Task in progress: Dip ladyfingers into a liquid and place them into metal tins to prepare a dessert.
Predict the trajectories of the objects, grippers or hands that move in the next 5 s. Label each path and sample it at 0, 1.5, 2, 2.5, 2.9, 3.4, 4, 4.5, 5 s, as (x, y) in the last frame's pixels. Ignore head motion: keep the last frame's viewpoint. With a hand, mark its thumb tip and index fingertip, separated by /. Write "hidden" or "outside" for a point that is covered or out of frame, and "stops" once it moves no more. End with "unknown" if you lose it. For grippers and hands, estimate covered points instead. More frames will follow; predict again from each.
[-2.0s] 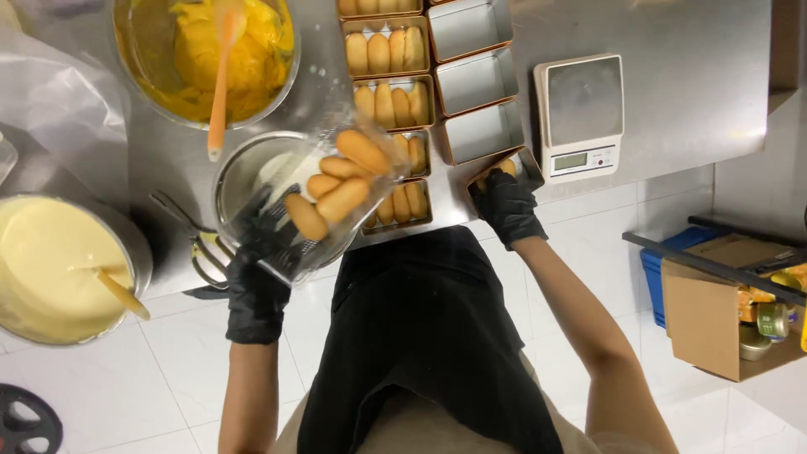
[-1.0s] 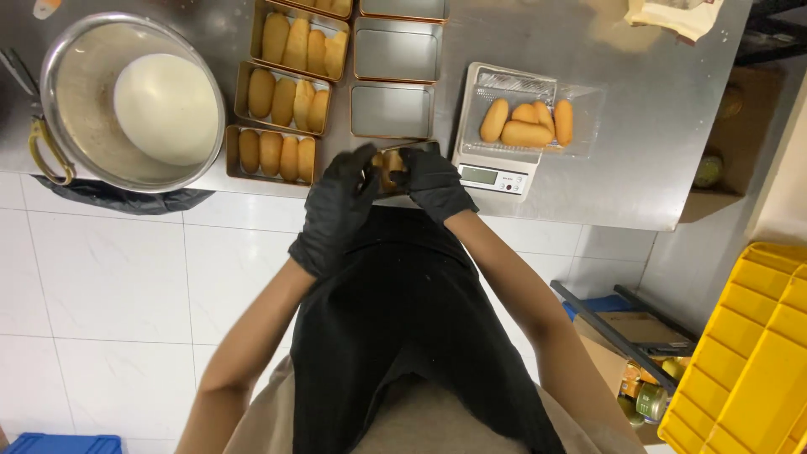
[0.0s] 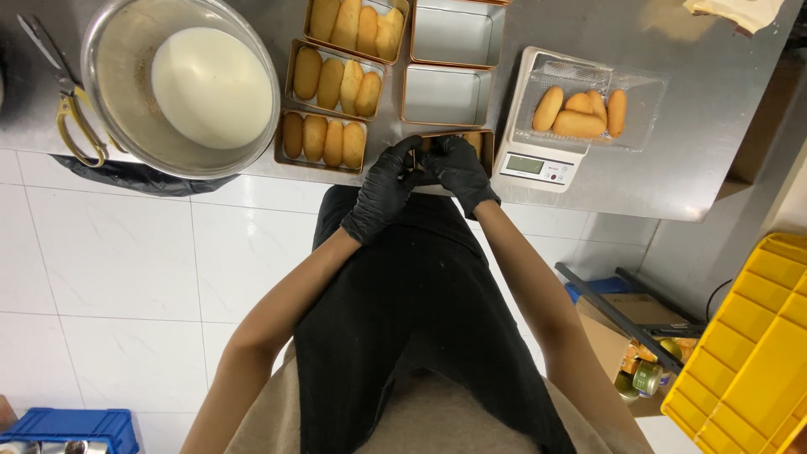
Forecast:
right hand: (425, 159)/(430, 154) (426, 164)/(437, 153) (433, 162)/(443, 140) (435, 156)/(445, 135) (427, 156)/(427, 143) (415, 163)/(420, 156) (432, 160)/(422, 145) stops

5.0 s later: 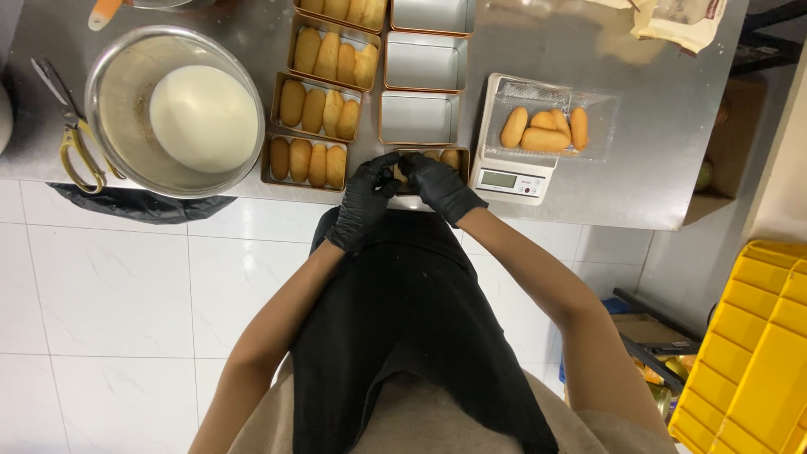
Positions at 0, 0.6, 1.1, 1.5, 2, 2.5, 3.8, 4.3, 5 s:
clear plastic tray: (552, 124) (552, 124) (479, 110) (186, 161) (141, 157) (68, 183) (32, 221) stops
golden ladyfinger: (514, 127) (514, 127) (435, 122) (151, 179) (122, 190) (88, 199) (64, 232) stops
bunch of ladyfingers: (555, 131) (555, 131) (496, 107) (192, 156) (137, 159) (204, 145) (239, 142) (233, 143) (222, 145)
golden ladyfinger: (400, 172) (417, 170) hidden hidden hidden hidden hidden hidden hidden
left hand: (394, 186)/(397, 155) (394, 207)/(392, 182) (403, 202)/(372, 131) (146, 206)/(115, 171) (85, 213)/(88, 187) (29, 252)/(37, 231) (4, 296)/(11, 269) (4, 295)/(12, 268) (15, 299)/(13, 275)
right hand: (417, 176)/(404, 165) (599, 145)/(621, 135) (564, 116)/(564, 113) (210, 174)/(188, 123) (148, 194)/(112, 155) (208, 130)/(187, 107) (280, 148)/(244, 116) (232, 173)/(212, 144) (238, 144)/(211, 123)

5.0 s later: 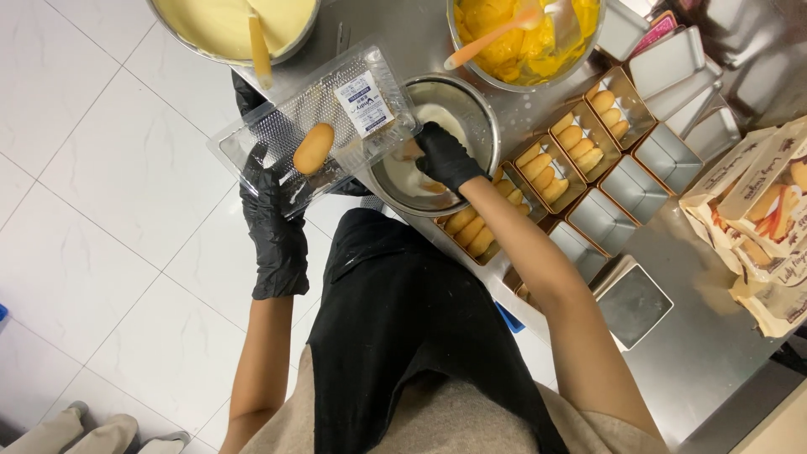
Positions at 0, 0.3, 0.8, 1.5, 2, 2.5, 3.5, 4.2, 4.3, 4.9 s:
clear plastic tray: (315, 131) (310, 129) (311, 129) (315, 129) (307, 125) (310, 119) (340, 102) (345, 99) (344, 97) (314, 113)
golden ladyfinger: (314, 149) (311, 147) (311, 148) (314, 147) (308, 144) (310, 140) (347, 127) (350, 130) (350, 129) (323, 137)
golden ladyfinger: hidden hidden hidden hidden (425, 134) (443, 138) (600, 214) (549, 244) (544, 241) (551, 236)
left hand: (269, 173)/(259, 148) (265, 169)/(261, 147) (266, 170)/(260, 146) (267, 170)/(262, 145) (259, 168)/(255, 144) (260, 163)/(259, 137) (291, 142)/(298, 121) (294, 147)/(303, 121) (293, 146)/(302, 121) (266, 166)/(271, 136)
right hand: (420, 160)/(416, 134) (421, 142)/(430, 90) (388, 167)/(404, 114) (404, 141)/(412, 94) (429, 145)/(436, 111) (455, 149)/(442, 125) (616, 220)/(630, 195) (552, 252)/(553, 241) (547, 260)/(547, 250) (435, 178)/(437, 163)

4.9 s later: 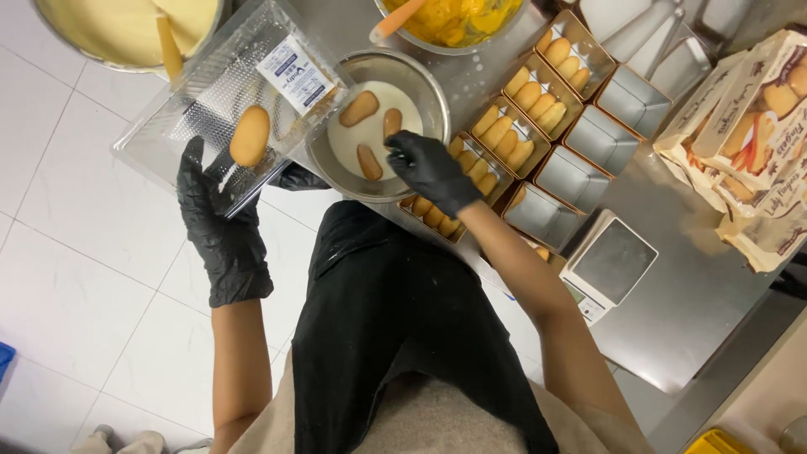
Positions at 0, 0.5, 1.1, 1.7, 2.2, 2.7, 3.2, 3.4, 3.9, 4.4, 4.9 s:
clear plastic tray: (233, 111) (198, 135) (196, 126) (192, 126) (207, 111) (244, 96) (264, 82) (260, 88) (245, 98) (205, 113) (152, 137)
golden ladyfinger: (250, 135) (216, 158) (213, 152) (210, 151) (225, 141) (258, 127) (279, 116) (275, 123) (261, 131) (227, 144) (181, 165)
golden ladyfinger: (368, 161) (370, 146) (379, 146) (394, 115) (422, 104) (532, 164) (523, 218) (520, 211) stops
left hand: (188, 176)/(194, 143) (156, 200)/(164, 172) (151, 195)/(159, 163) (151, 192)/(157, 162) (163, 182)/(172, 151) (192, 157)/(204, 128) (207, 146)/(222, 116) (203, 154)/(220, 121) (193, 163)/(210, 133) (158, 185)/(174, 153) (119, 212)/(129, 180)
right hand: (387, 159)/(387, 143) (372, 148)/(367, 129) (389, 149)/(384, 128) (412, 132)/(392, 115) (429, 113)/(415, 103) (549, 171)/(555, 147) (529, 220)/(531, 207) (525, 217)/(530, 205) (514, 212)/(521, 204) (446, 166)/(446, 149) (369, 118)/(365, 93)

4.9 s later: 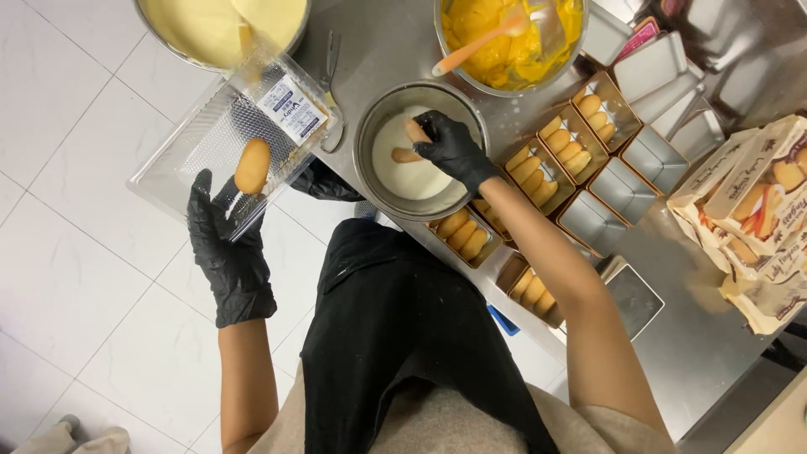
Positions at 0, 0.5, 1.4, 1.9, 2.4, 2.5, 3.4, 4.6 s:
clear plastic tray: (233, 139) (264, 123) (320, 115) (341, 112) (327, 111) (320, 113) (261, 136) (283, 127)
golden ladyfinger: (252, 166) (279, 150) (329, 145) (349, 143) (338, 143) (330, 144) (274, 162) (293, 154)
golden ladyfinger: (417, 131) (456, 139) (574, 212) (554, 260) (552, 254) (553, 253) hidden hidden
golden ladyfinger: (406, 155) (406, 155) (406, 155) (406, 155) (406, 155) (406, 155) (415, 143) (469, 136)
left hand: (195, 202)/(203, 174) (220, 181)/(230, 154) (270, 163)/(285, 138) (289, 160)/(300, 137) (277, 164)/(288, 140) (272, 164)/(281, 140) (219, 194)/(227, 166) (236, 183)/(246, 155)
right hand: (416, 145)/(415, 122) (464, 146)/(459, 141) (585, 229)/(598, 196) (556, 264)/(558, 249) (559, 262)/(560, 247) (554, 258)/(555, 244) (426, 145)/(419, 133) (459, 143)/(473, 139)

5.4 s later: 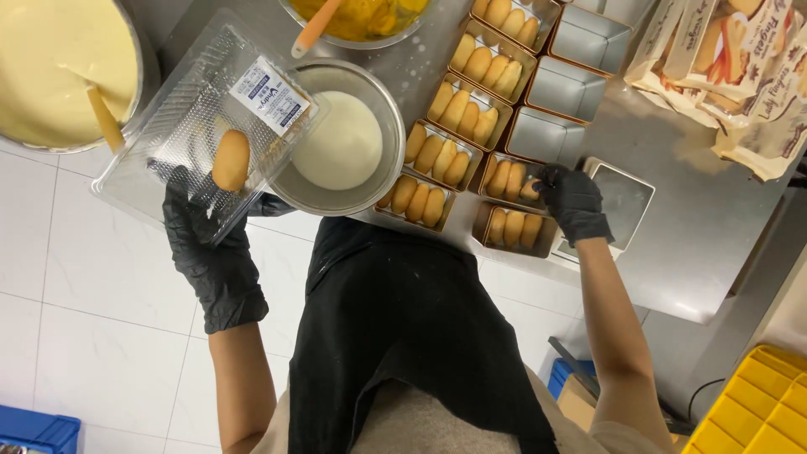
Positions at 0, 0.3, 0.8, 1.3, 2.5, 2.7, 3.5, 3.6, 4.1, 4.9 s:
clear plastic tray: (204, 129) (206, 131) (204, 138) (200, 139) (210, 143) (209, 143) (205, 143) (206, 143) (199, 144) (311, 171)
golden ladyfinger: (231, 160) (231, 162) (227, 168) (222, 167) (231, 166) (231, 169) (227, 169) (228, 169) (223, 171) (296, 187)
golden ladyfinger: (531, 187) (530, 185) hidden hidden (524, 189) (527, 191) hidden hidden hidden (522, 212)
left hand: (166, 209)/(177, 174) (167, 211)/(179, 179) (164, 217)/(175, 183) (163, 216)/(170, 184) (170, 211)/(178, 182) (172, 212)/(178, 182) (172, 216)/(175, 184) (172, 217)/(176, 185) (167, 220)/(170, 190) (260, 203)/(252, 170)
right hand: (536, 188)/(540, 180) (546, 181)/(542, 171) (517, 184)/(522, 177) (508, 179)/(514, 158) (541, 182)/(533, 173) (539, 187)/(533, 168) (554, 185)/(547, 181) (548, 181)/(542, 171) (535, 183)/(544, 191) (335, 200)/(310, 172)

